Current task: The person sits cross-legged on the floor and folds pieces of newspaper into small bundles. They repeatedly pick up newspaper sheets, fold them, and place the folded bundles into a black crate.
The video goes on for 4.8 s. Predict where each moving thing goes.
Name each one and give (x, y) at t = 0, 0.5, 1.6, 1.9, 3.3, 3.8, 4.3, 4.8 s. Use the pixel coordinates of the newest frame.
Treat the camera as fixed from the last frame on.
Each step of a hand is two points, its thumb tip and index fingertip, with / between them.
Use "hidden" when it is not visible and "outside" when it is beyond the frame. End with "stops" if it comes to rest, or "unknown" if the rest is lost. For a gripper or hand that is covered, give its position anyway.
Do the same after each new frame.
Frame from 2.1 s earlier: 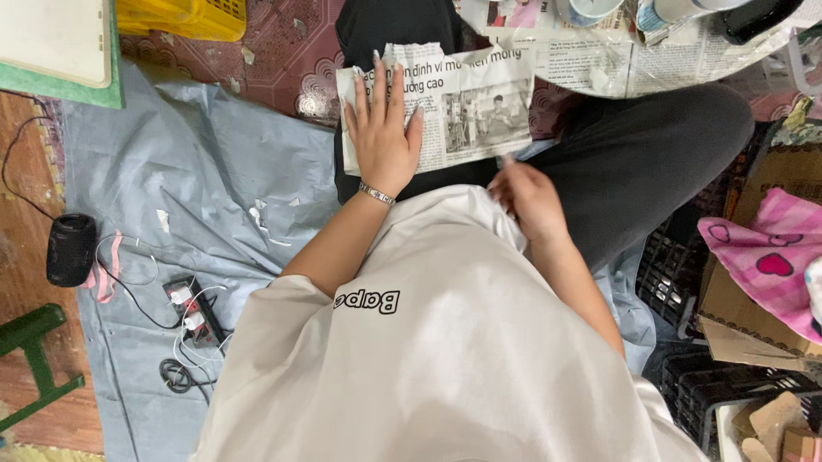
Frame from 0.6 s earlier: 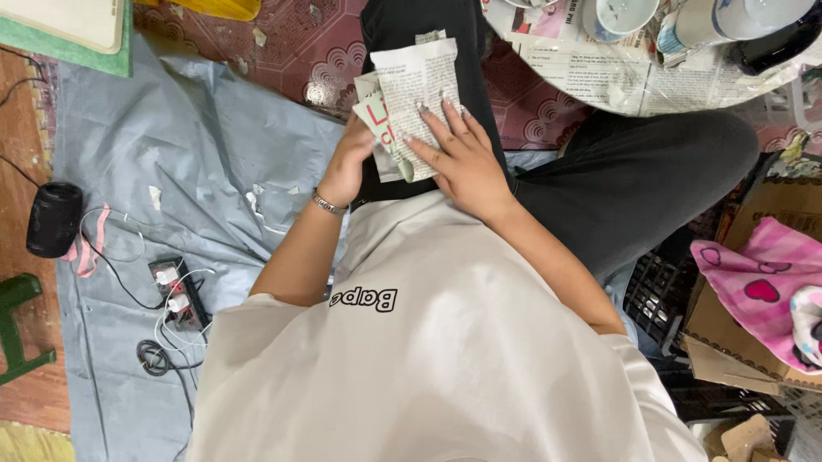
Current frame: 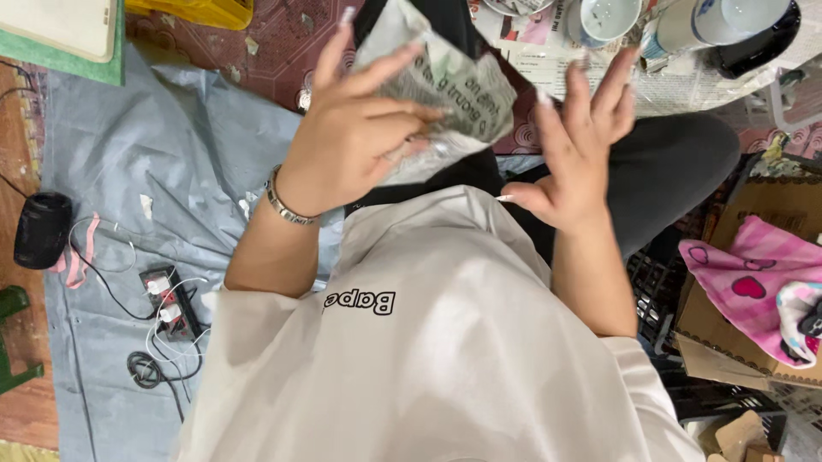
newspaper sheet with green photo and red headline: (430, 96) (444, 138) (434, 103) (405, 65) (398, 197) (365, 144) (422, 158) (423, 160)
left hand: (427, 147)/(420, 132) (439, 125)/(409, 144) outside outside (419, 229)/(416, 215) (410, 229)/(401, 222) (336, 155)/(344, 111) (369, 174)/(395, 164)
right hand: (492, 187)/(529, 96) (501, 158)/(511, 143) (501, 194)/(490, 183) (497, 188)/(488, 164) (501, 202)/(501, 196) (448, 219)/(431, 208) (508, 182)/(490, 166) (503, 194)/(511, 162)

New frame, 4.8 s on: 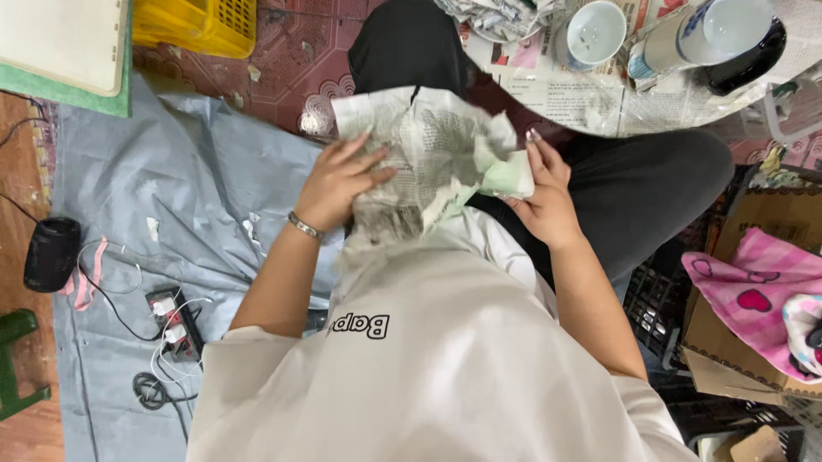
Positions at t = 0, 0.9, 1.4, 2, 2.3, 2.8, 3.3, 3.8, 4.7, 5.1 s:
newspaper sheet with green photo and red headline: (421, 164) (397, 137) (412, 140) (415, 141) (423, 138) (419, 136) (452, 125) (437, 163) (426, 134) (423, 132)
left hand: (368, 179)/(394, 168) (345, 145)/(352, 155) (334, 133)/(322, 133) (430, 167)/(404, 110) (429, 162)/(395, 106) (427, 167)/(394, 105) (458, 213)/(456, 150) (405, 213)/(440, 198) (397, 149)/(396, 130) (393, 138)/(384, 104)
right hand: (502, 196)/(510, 164) (484, 164)/(482, 159) (486, 146)/(481, 154) (481, 152)/(489, 155) (480, 175)/(481, 160) (487, 145)/(497, 129) (528, 155)/(537, 136) (509, 197)/(531, 133) (458, 151)/(458, 141) (448, 139)/(447, 128)

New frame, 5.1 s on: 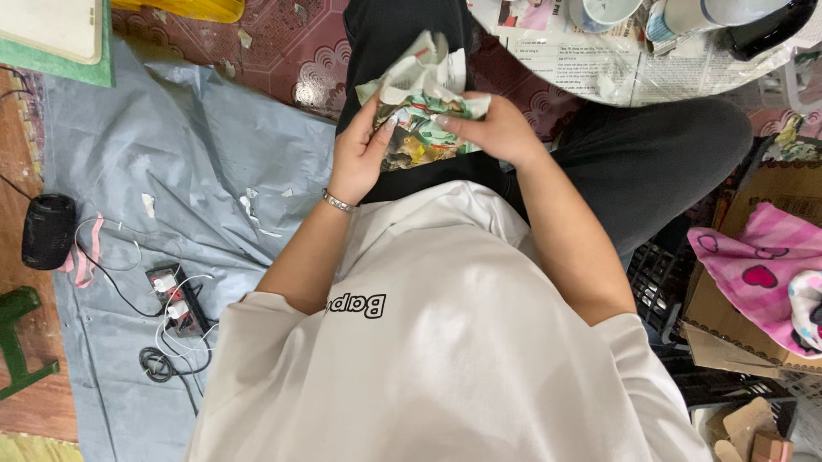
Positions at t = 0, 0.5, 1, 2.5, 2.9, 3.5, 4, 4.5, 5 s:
newspaper sheet with green photo and red headline: (421, 115) (429, 113) (421, 111) (415, 111) (442, 141) (420, 112) (415, 120) (418, 121) (417, 132)
left hand: (390, 122)/(380, 87) (393, 126)/(385, 92) (426, 146)/(421, 102) (387, 187)/(382, 116) (401, 156)/(399, 137) (376, 120)/(388, 112) (378, 129)/(364, 129) (370, 123)/(381, 99) (350, 159)/(380, 126)
right hand: (446, 123)/(446, 111) (450, 105)/(454, 73) (435, 86)/(436, 72) (446, 171)/(430, 141) (484, 137)/(487, 105) (477, 135)/(445, 118) (476, 130)/(441, 116) (457, 138)/(441, 116) (460, 148)/(437, 144)

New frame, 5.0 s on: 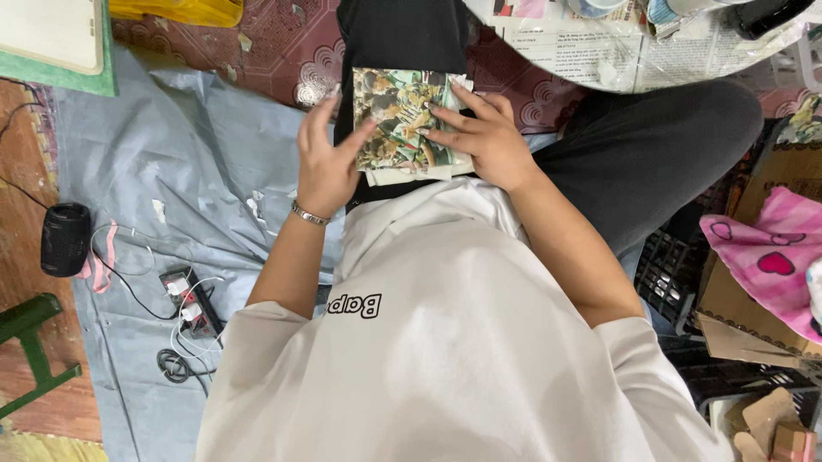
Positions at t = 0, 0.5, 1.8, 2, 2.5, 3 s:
newspaper sheet with green photo and red headline: (411, 123) (404, 125) (437, 141) (433, 143) (424, 117) (471, 55)
left hand: (346, 154)/(373, 119) (372, 141)/(382, 130) (394, 136)/(397, 102) (386, 125)/(403, 104) (401, 122)/(399, 97) (467, 122)/(485, 98)
right hand: (455, 138)/(431, 135) (466, 153)/(430, 140) (458, 150)/(450, 122) (456, 160)/(445, 138) (510, 118)/(490, 71) (487, 79)/(466, 48)

